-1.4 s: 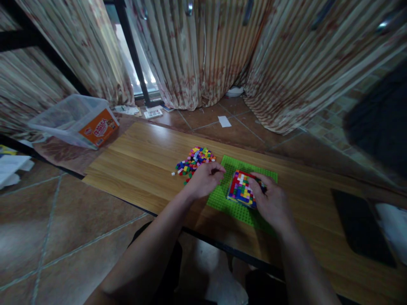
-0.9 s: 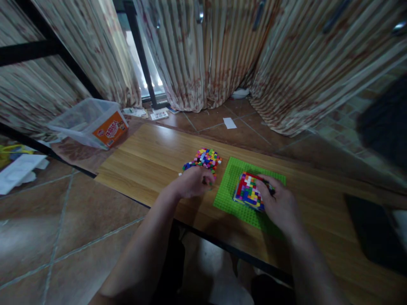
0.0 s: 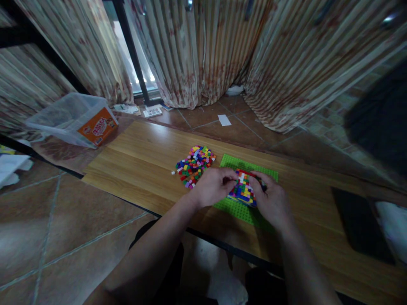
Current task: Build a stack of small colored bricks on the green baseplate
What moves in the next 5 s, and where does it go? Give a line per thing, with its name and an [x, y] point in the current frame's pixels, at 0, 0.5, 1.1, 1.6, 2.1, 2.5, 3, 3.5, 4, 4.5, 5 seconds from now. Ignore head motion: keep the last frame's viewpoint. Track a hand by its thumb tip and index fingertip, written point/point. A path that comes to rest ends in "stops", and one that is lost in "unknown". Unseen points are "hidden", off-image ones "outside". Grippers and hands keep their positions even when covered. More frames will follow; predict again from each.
left hand: [235, 185]/[239, 187] [234, 185]/[238, 187] [237, 176]/[234, 184] [241, 179]/[235, 184] [241, 179]/[235, 183] [242, 179]/[237, 182] [205, 169]/[210, 170] [207, 182]/[209, 184] [217, 173]/[220, 177] [221, 174]/[226, 179] [213, 175]/[217, 179]

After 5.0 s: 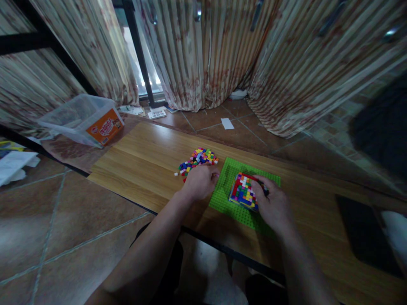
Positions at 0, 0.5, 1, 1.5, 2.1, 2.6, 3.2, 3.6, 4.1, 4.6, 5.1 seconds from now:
small pink brick: [219, 173] [234, 183] [236, 185] [237, 183] [237, 184] [236, 185] [236, 185] [236, 185] hidden hidden hidden
small yellow brick: hidden hidden hidden hidden hidden hidden hidden [230, 184] [240, 187] stops
left hand: [215, 177]/[219, 181] [232, 187]/[238, 190] [233, 187]/[236, 191] [237, 181]/[230, 194] [239, 181]/[236, 188] [220, 170]/[220, 179] [209, 177]/[211, 181] [227, 185]/[232, 187] [238, 193]/[242, 194] [236, 190]/[240, 190] [236, 189]/[241, 186]

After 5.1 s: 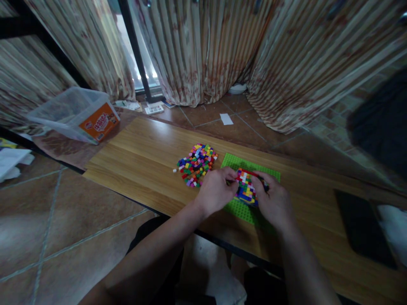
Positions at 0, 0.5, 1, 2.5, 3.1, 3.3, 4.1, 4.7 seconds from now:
left hand: [236, 185]/[240, 182] [238, 185]/[239, 181] [238, 186]/[239, 181] [229, 184]/[232, 186] [233, 186]/[237, 187] [230, 186]/[237, 187] [238, 180]/[237, 184] [239, 181]/[238, 184]

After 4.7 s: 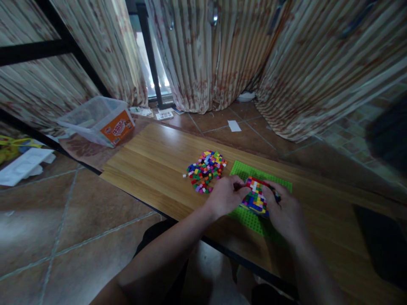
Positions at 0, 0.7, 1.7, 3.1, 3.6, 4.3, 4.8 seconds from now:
left hand: [249, 189]/[248, 192] [211, 180]/[209, 176] [216, 172]/[222, 172] [218, 179]/[216, 179] [217, 178]/[215, 180] [218, 175]/[219, 175] [218, 172]/[221, 174]

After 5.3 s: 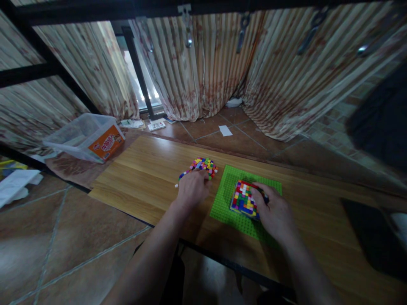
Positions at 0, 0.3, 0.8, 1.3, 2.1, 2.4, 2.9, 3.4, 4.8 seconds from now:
small green brick: hidden hidden hidden [219, 177] [221, 179] [217, 174] [224, 182] [232, 191] [237, 195]
left hand: [208, 182]/[207, 182] [206, 182]/[210, 179] [210, 185]/[212, 185] [217, 181]/[219, 179] [220, 182]/[222, 184] [215, 179]/[221, 180] [206, 180]/[210, 181] [228, 194]/[233, 197] [240, 197]/[235, 205]

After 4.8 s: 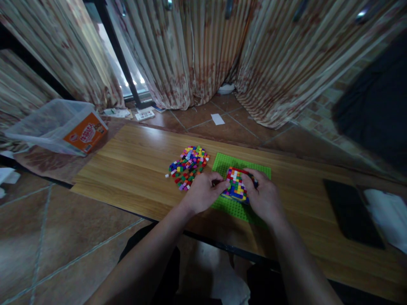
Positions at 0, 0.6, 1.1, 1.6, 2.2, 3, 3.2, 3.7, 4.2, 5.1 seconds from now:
left hand: [230, 183]/[225, 192] [227, 191]/[226, 190] [227, 189]/[226, 191] [229, 190]/[228, 189] [227, 188]/[227, 189] [227, 184]/[224, 191] [228, 184]/[226, 189] [230, 184]/[228, 187] [229, 181]/[226, 186] [193, 188]/[198, 188]

